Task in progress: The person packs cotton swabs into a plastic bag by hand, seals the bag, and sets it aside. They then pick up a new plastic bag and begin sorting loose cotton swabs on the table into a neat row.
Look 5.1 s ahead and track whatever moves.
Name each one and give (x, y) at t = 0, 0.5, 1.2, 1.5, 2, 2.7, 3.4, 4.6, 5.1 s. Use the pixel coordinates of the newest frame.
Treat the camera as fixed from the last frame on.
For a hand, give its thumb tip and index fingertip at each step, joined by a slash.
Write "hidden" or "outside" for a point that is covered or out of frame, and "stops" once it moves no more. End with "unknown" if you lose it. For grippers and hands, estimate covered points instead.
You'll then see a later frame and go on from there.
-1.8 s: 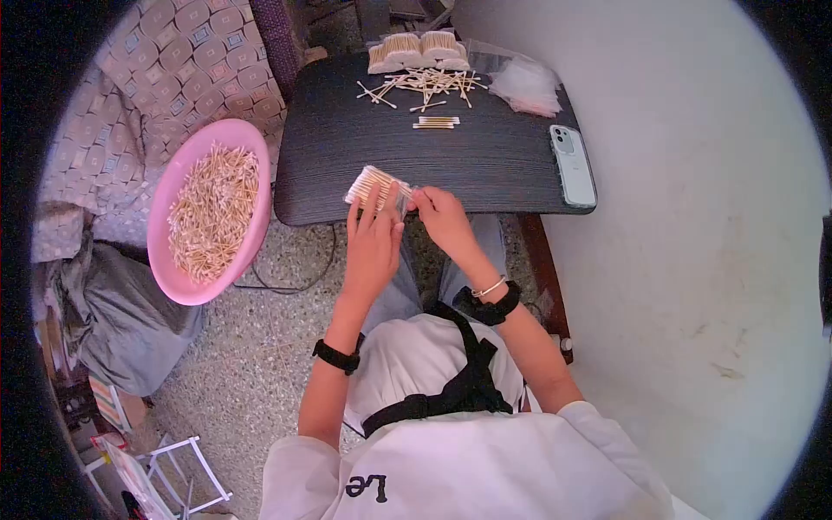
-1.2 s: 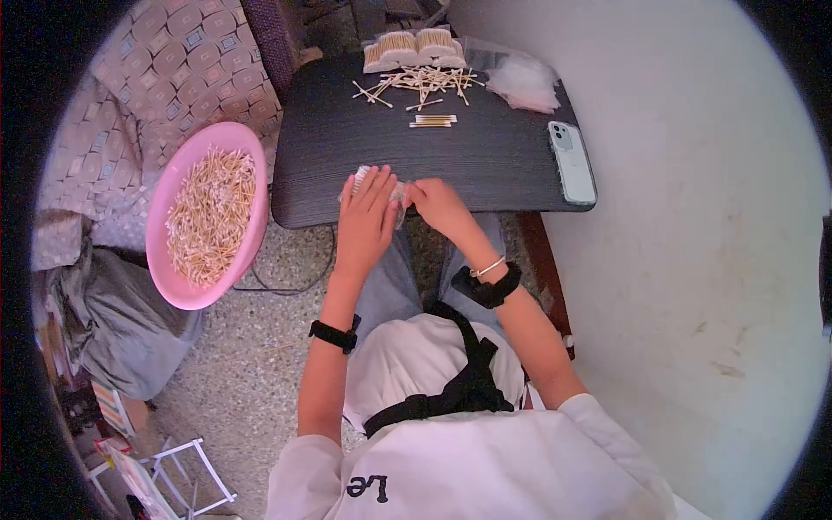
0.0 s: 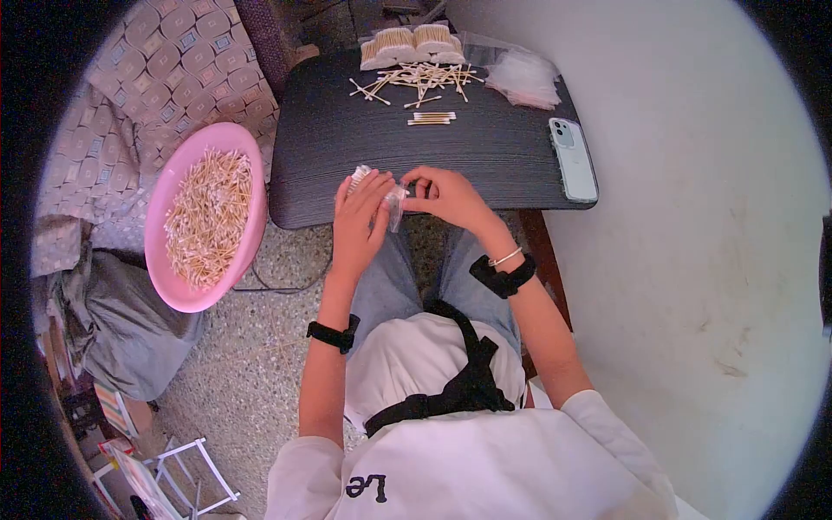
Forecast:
small bunch of cotton swabs: (432, 118) (432, 118) (432, 118) (432, 118) (432, 118) (432, 118) (427, 153) (456, 191) (459, 243)
left hand: (384, 202)/(392, 182) (385, 202)/(395, 182) (383, 203)/(394, 186) (384, 203)/(394, 186) (383, 204)/(394, 185) (388, 202)/(386, 175) (390, 186)/(380, 154) (444, 198)/(444, 187) (448, 245)/(455, 232)
right hand: (403, 201)/(410, 191) (400, 199)/(407, 188) (401, 199)/(406, 188) (400, 201)/(405, 189) (396, 201)/(406, 190) (415, 185)/(412, 171) (439, 163)/(437, 146) (463, 195)/(464, 187) (468, 246)/(465, 246)

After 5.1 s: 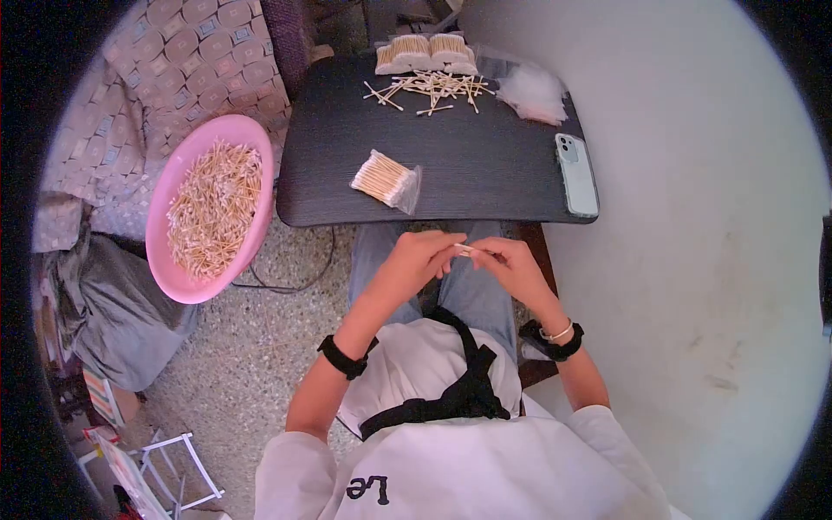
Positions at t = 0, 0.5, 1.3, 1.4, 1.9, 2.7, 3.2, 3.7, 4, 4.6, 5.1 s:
clear plastic bag of cotton swabs: (386, 181) (386, 181) (386, 181) (386, 181) (386, 181) (385, 178) (402, 193) stops
small bunch of cotton swabs: (467, 250) (454, 255) (452, 269) (451, 270) (451, 282) (451, 233) (429, 222) (424, 219) (428, 217) hidden hidden
left hand: (455, 252)/(462, 239) (439, 250)/(446, 236) (442, 265)/(446, 248) (443, 265)/(446, 247) (441, 278)/(446, 267) (411, 202)/(406, 193) (422, 220)/(418, 209) (414, 213)/(412, 203) (418, 216)/(419, 203) (422, 228)/(423, 216) (424, 228)/(427, 214)
right hand: (474, 254)/(470, 254) (462, 261)/(460, 272) (457, 271)/(452, 284) (456, 271)/(449, 286) (453, 275)/(448, 297) (459, 240)/(457, 252) (431, 224)/(427, 243) (429, 217)/(428, 237) (430, 216)/(427, 233) (431, 216)/(426, 232) (429, 211)/(425, 227)

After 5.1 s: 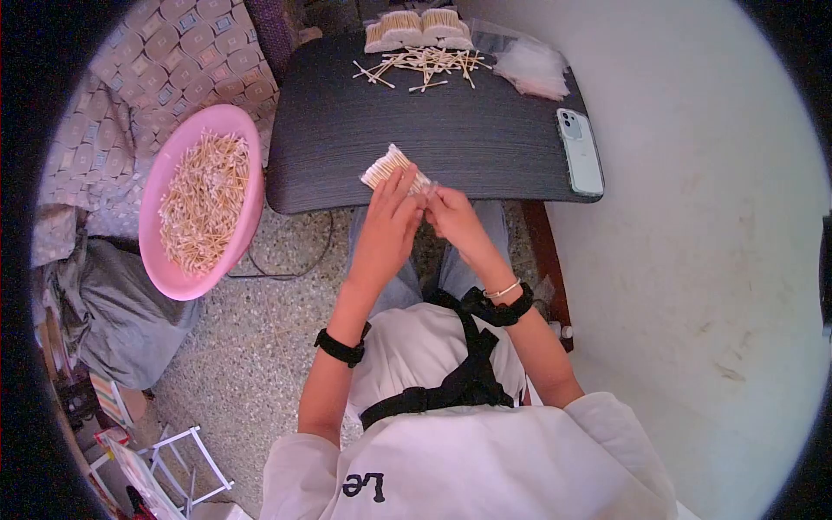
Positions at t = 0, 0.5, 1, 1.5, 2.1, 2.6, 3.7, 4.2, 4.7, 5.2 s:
left hand: (418, 210)/(422, 195) (415, 209)/(417, 195) (397, 199)/(402, 171) stops
right hand: (424, 191)/(420, 208) (421, 192)/(416, 204) (418, 191)/(414, 204) (425, 196)/(421, 206) (425, 195)/(419, 208) (421, 192)/(427, 212) (432, 188)/(433, 179) (431, 184)/(437, 181) (432, 191)/(439, 194) (441, 195)/(449, 204)

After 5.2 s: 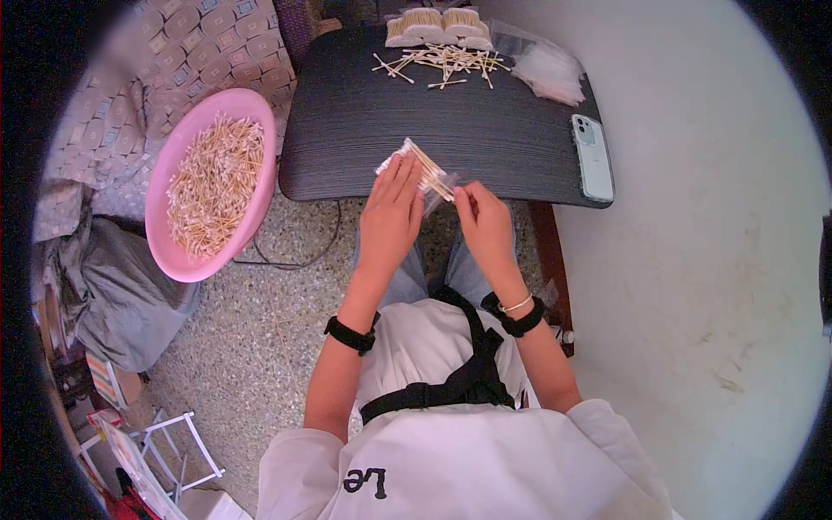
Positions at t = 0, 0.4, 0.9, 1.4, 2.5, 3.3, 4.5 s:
right hand: (456, 191)/(463, 201) (464, 192)/(470, 204) (446, 190)/(456, 199) (445, 189)/(446, 190) (442, 194)/(444, 199) (437, 187)/(438, 193) (443, 196)/(449, 192)

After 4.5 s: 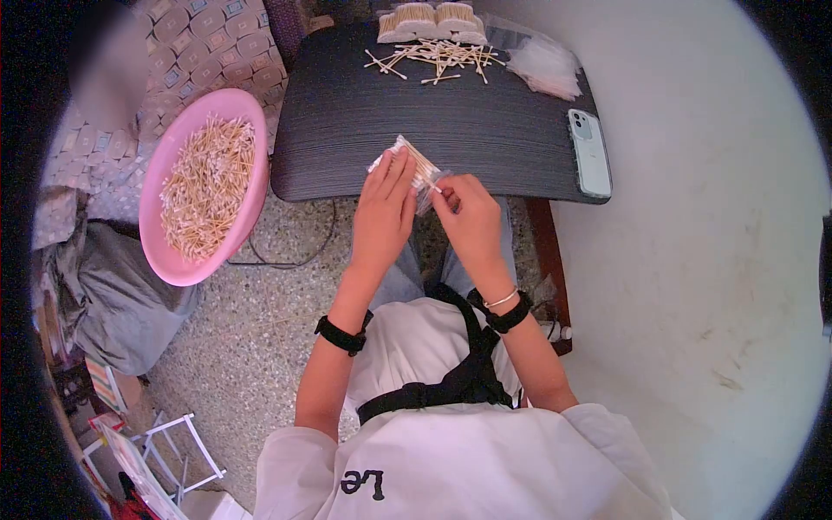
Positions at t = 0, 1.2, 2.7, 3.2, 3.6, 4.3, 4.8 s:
clear plastic bag of cotton swabs: (406, 168) (406, 168) (406, 166) (437, 182) (438, 212) (442, 181) (456, 151)
left hand: (410, 191)/(411, 157) (411, 190)/(411, 158) (410, 191)/(413, 157) (426, 182)/(429, 148) (438, 202)/(440, 182) (438, 184)/(430, 152) (449, 154)/(445, 129)
right hand: (436, 194)/(442, 189) (435, 190)/(442, 179) (431, 180)/(435, 170) (456, 163)/(454, 154) (461, 188)/(457, 172) (466, 185)/(463, 154) (455, 155)/(458, 134)

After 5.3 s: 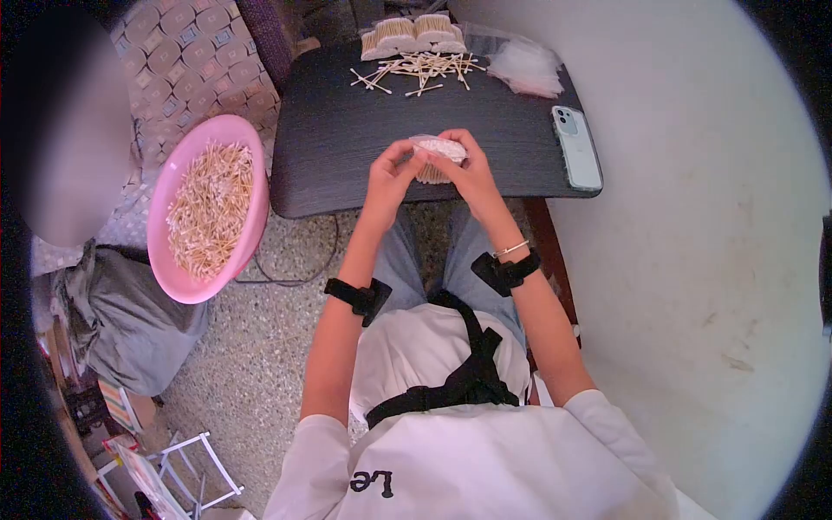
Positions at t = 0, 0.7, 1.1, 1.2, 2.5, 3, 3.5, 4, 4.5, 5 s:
left hand: (423, 152)/(424, 144) (419, 146)/(430, 134) (429, 145)/(439, 134) (430, 146)/(437, 137) (423, 143)/(437, 145) (437, 149)/(442, 146) (426, 143)/(436, 145) (407, 133)/(430, 146) (417, 136)/(421, 133) (402, 131)/(417, 142)
right hand: (430, 156)/(437, 141) (439, 144)/(435, 140) (438, 146)/(436, 143) (439, 143)/(441, 138) (438, 149)/(444, 137) (451, 143)/(446, 140) (445, 147)/(444, 142) (445, 147)/(441, 139) (450, 138)/(446, 127) (444, 142)/(443, 148)

